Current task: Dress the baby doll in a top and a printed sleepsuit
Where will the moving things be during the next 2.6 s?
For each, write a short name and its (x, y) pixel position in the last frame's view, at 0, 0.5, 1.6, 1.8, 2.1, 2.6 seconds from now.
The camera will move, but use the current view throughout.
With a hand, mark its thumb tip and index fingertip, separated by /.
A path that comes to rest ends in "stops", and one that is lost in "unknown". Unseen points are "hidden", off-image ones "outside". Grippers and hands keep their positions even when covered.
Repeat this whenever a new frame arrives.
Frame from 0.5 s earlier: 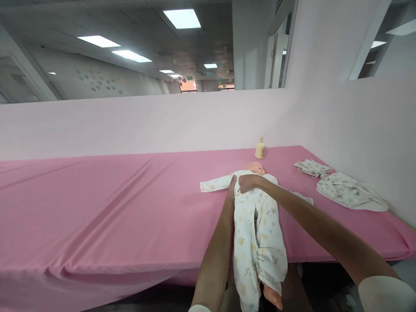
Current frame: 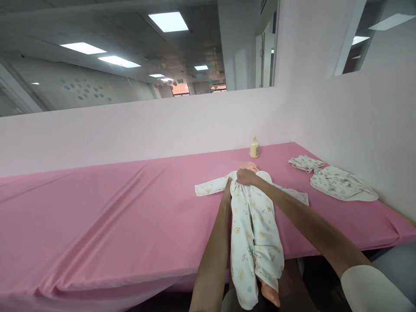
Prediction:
white long-sleeved baby top: (248, 177) (248, 177) (248, 177) (250, 191) (251, 193) (253, 188)
left hand: (232, 176)/(243, 176) (233, 183)/(239, 189) (228, 212)/(228, 211) (231, 208)/(231, 203) (226, 215)/(229, 213) (235, 204)/(238, 203)
right hand: (240, 181)/(240, 182) (259, 181)/(259, 174) (274, 198)/(269, 197) (273, 203)/(271, 203) (275, 211)/(276, 220) (263, 201)/(258, 203)

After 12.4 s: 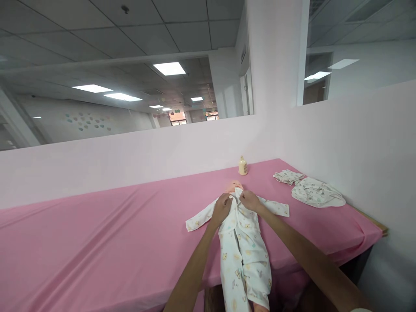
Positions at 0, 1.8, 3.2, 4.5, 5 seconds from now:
white long-sleeved baby top: (237, 203) (255, 206) (219, 219) (212, 225) (267, 208)
left hand: (231, 199)/(234, 199) (194, 209)/(195, 206) (199, 219)/(199, 222) (186, 210)/(188, 208) (263, 217)/(261, 203)
right hand: (243, 197)/(242, 201) (281, 195)/(280, 198) unknown

